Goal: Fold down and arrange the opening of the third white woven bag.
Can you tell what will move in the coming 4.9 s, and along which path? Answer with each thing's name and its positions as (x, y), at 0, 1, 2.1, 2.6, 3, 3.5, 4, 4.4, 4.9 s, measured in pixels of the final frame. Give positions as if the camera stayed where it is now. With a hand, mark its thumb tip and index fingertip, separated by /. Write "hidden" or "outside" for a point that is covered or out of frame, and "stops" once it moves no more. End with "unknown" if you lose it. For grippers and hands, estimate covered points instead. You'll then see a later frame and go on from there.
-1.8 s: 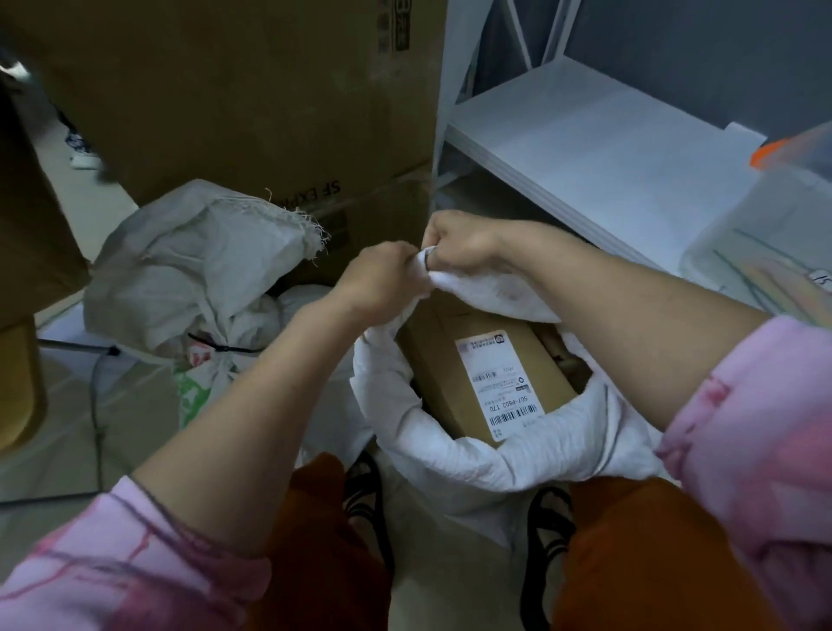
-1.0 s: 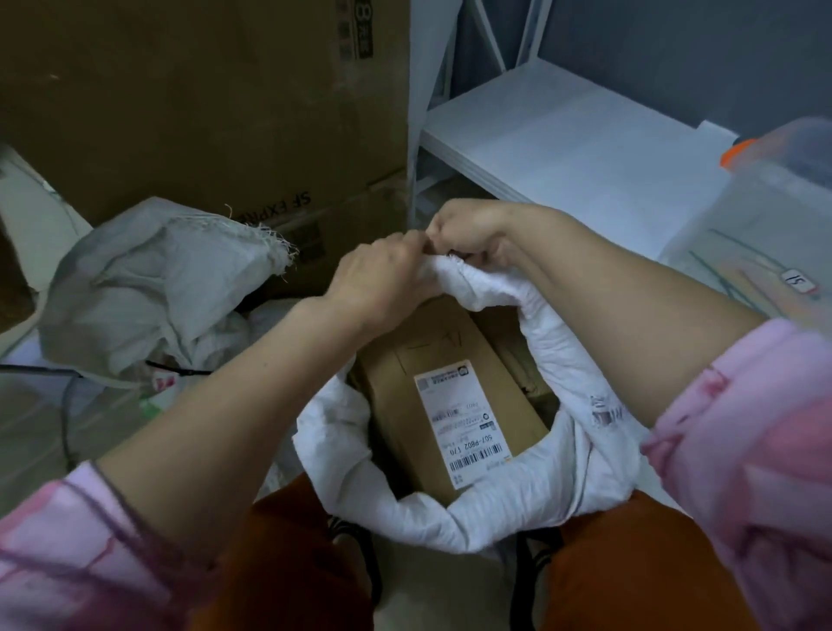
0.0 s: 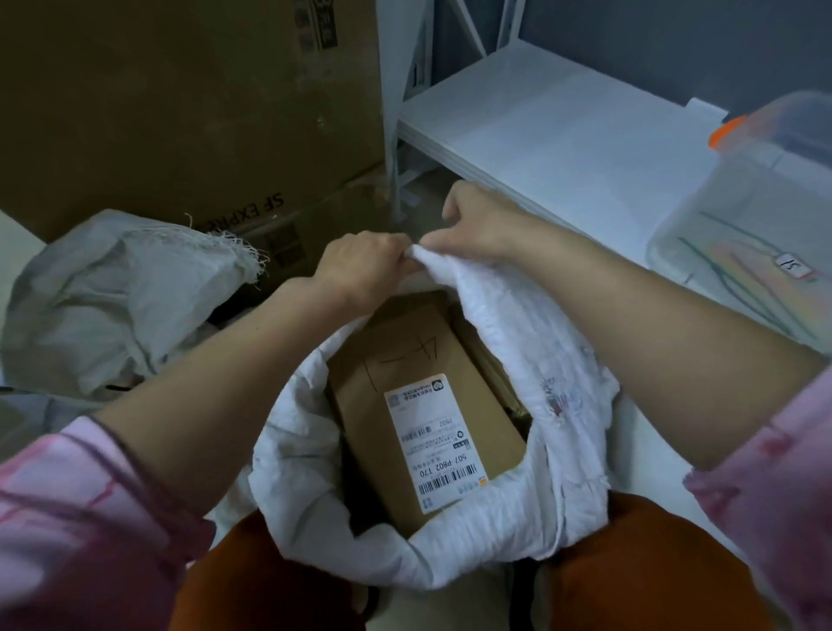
white woven bag of cardboard parcels: (435, 423) (436, 413) (451, 392) (464, 416) (464, 400) (466, 415) (464, 408) (476, 425) (450, 411)
left hand: (423, 250)/(408, 256) (438, 227)/(441, 222) (543, 270)/(574, 235) (540, 263)/(529, 258) (593, 316)/(597, 295) (564, 308)/(537, 291) (553, 302)/(565, 300) (539, 301)/(524, 303) (510, 296)/(511, 274)
right hand: (416, 248)/(445, 235) (503, 285)/(526, 278) (568, 306)/(584, 297) (563, 317)/(582, 323) (587, 330)/(578, 320) (580, 343)/(591, 352) (604, 373)/(633, 373) (566, 322)/(577, 344) (584, 355)/(612, 356)

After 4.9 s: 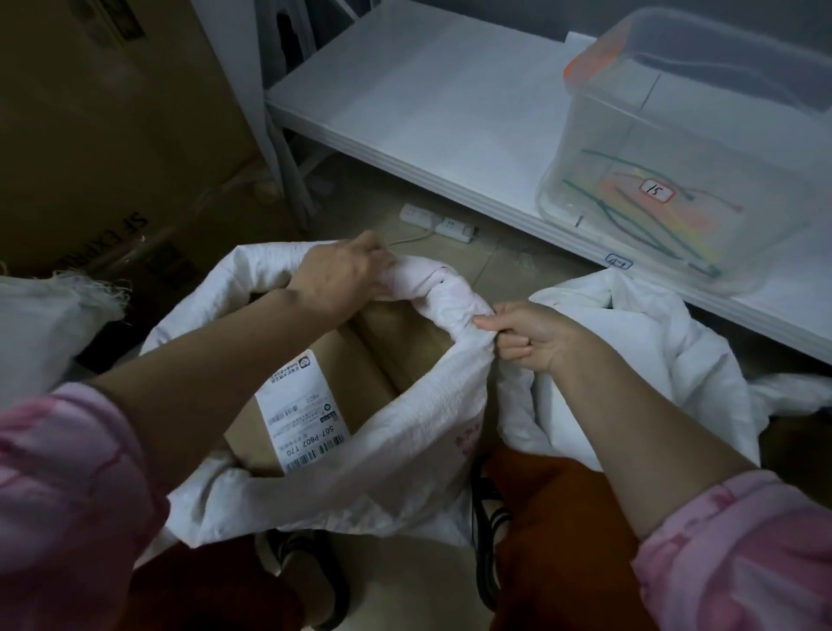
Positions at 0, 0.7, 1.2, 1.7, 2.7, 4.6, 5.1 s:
white woven bag of cardboard parcels: (345, 410) (356, 436) (346, 431) (361, 422) (387, 438) (289, 487) (295, 492)
left hand: (386, 277)/(386, 254) (390, 252)/(383, 264) (366, 279)/(328, 255) (341, 209)/(358, 230) (305, 238)/(321, 261) unknown
right hand: (471, 322)/(495, 319) (433, 273)/(441, 253) (427, 245)/(432, 257) (361, 252)/(365, 210) (339, 261)/(335, 240) (294, 510)/(292, 471) (368, 479)/(337, 493)

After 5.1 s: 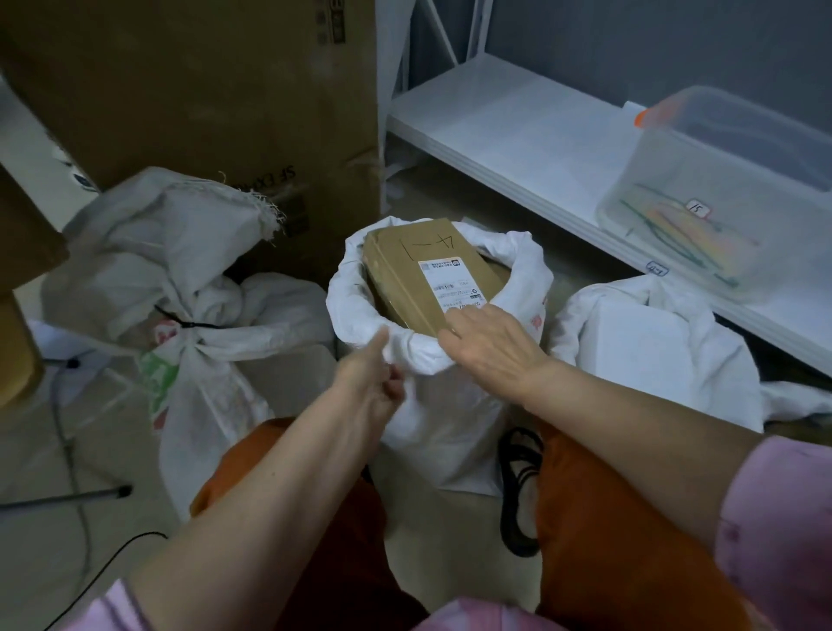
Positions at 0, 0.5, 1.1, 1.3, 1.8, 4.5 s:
white woven bag of cardboard parcels: (435, 345) (456, 346) (460, 354) (464, 359) (456, 364) (461, 384)
left hand: (387, 328)/(388, 348) (404, 369)/(393, 372) (468, 410)/(442, 406) (483, 419)/(451, 414) (482, 426)/(453, 424) (548, 349)/(537, 353)
right hand: (487, 346)/(469, 346) (476, 376)/(468, 384) (479, 390)/(495, 396) (493, 346)/(518, 340) (533, 360)/(552, 359) (572, 383)/(566, 371)

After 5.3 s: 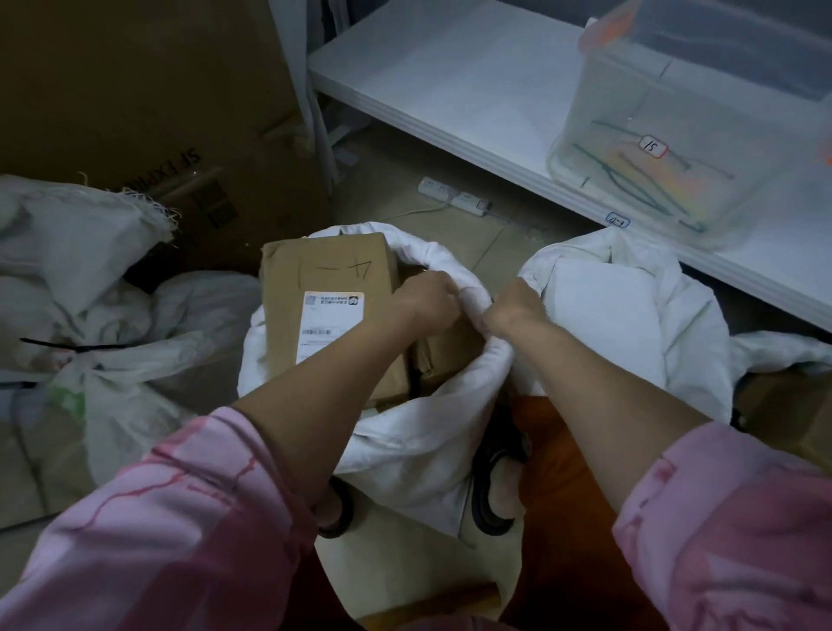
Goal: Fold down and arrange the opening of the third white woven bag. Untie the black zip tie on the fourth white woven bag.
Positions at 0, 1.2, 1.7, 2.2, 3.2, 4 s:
white woven bag of cardboard parcels: (383, 377) (384, 385) (401, 338) (441, 251) (449, 238) (449, 238)
frayed white woven bag with green print: (98, 332) (98, 332) (98, 332) (98, 332) (98, 332) (116, 344)
left hand: (454, 303)/(456, 295) (243, 322)/(233, 331) (269, 279)/(261, 293) (356, 225)/(354, 215) (153, 348)/(166, 364) (65, 360)/(78, 349)
right hand: (482, 304)/(492, 304) (481, 279)/(490, 289) (512, 234)/(513, 240) (519, 179)/(534, 186) (260, 332)/(249, 341) (136, 352)/(135, 339)

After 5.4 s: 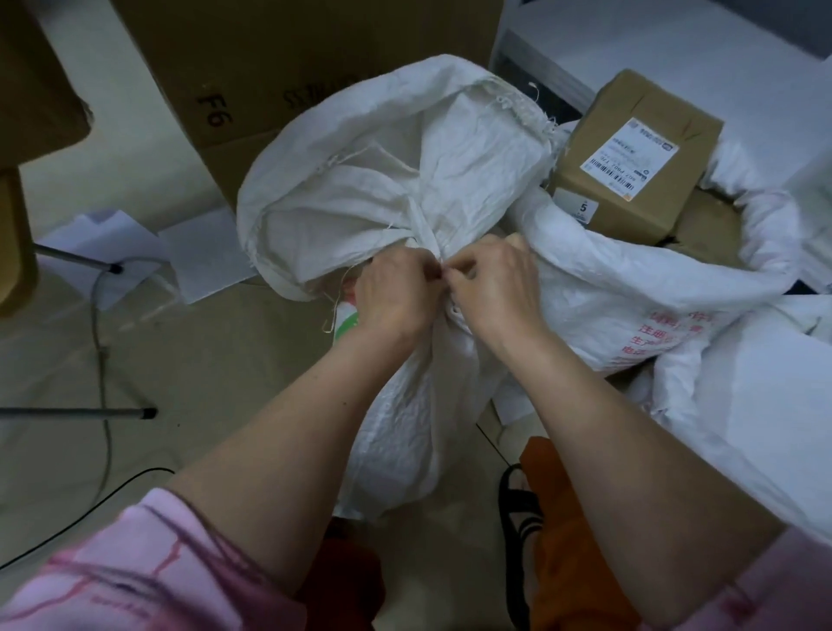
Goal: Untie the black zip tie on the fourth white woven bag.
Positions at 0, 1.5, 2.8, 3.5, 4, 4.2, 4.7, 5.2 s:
frayed white woven bag with green print: (410, 280) (393, 281) (393, 282) (402, 285) (393, 287) (392, 288) (391, 290) (395, 284)
black zip tie: (441, 269) (413, 297) (415, 292) (429, 305) (420, 291) (421, 294) (427, 295) (431, 297)
left hand: (442, 269)/(439, 271) (402, 283)/(398, 286) (403, 285)/(404, 296) (420, 307)/(416, 309) (412, 300)/(415, 297) (413, 305)/(415, 302) (413, 304)/(418, 305) (422, 314)/(432, 306)
right hand: (448, 258)/(441, 260) (417, 293)/(422, 290) (431, 294)/(427, 299) (430, 313)/(440, 312) (426, 306)/(423, 304) (429, 306)/(422, 307) (431, 292)/(435, 288) (439, 309)/(446, 308)

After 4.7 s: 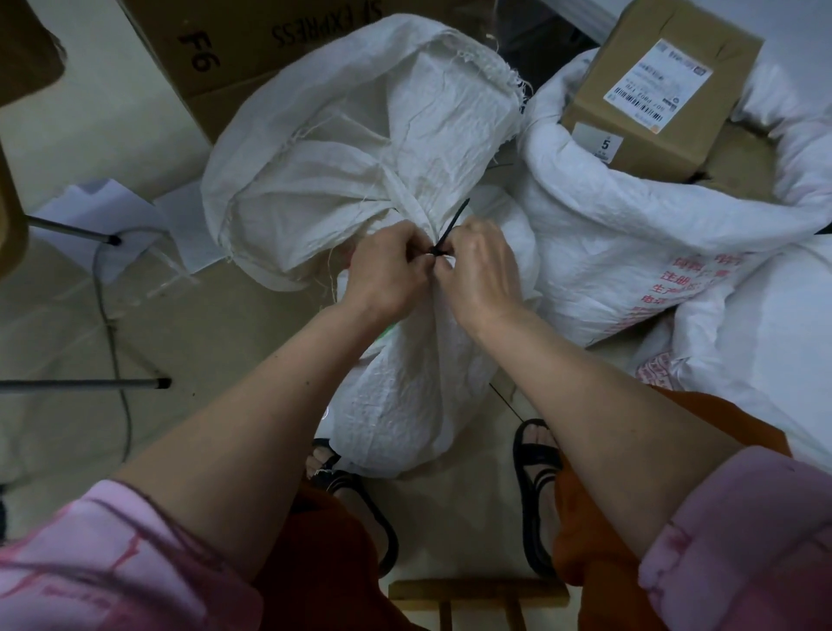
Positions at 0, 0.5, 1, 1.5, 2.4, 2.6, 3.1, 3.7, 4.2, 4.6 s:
frayed white woven bag with green print: (400, 245) (401, 236) (392, 233) (393, 239) (388, 235) (386, 234) (383, 230) (380, 229) (382, 228) (400, 268)
black zip tie: (439, 245) (445, 246) (433, 231) (428, 239) (440, 224) (439, 220) (439, 216) (439, 213) (470, 197) (594, 190)
left hand: (425, 255)/(431, 255) (436, 264)/(447, 255) (434, 236)/(432, 231) (423, 256)/(424, 258) (429, 231)/(438, 221) (429, 227)/(439, 218) (428, 227)/(437, 217) (422, 222)/(423, 218) (393, 210)/(403, 188) (554, 228)/(554, 208)
right hand: (444, 242)/(448, 237) (454, 259)/(461, 257) (445, 238)/(450, 241) (439, 243)/(444, 253) (450, 236)/(454, 242) (448, 234)/(452, 234) (445, 229)/(453, 235) (456, 206)/(465, 216) (482, 172)/(485, 169) (633, 135)/(653, 115)

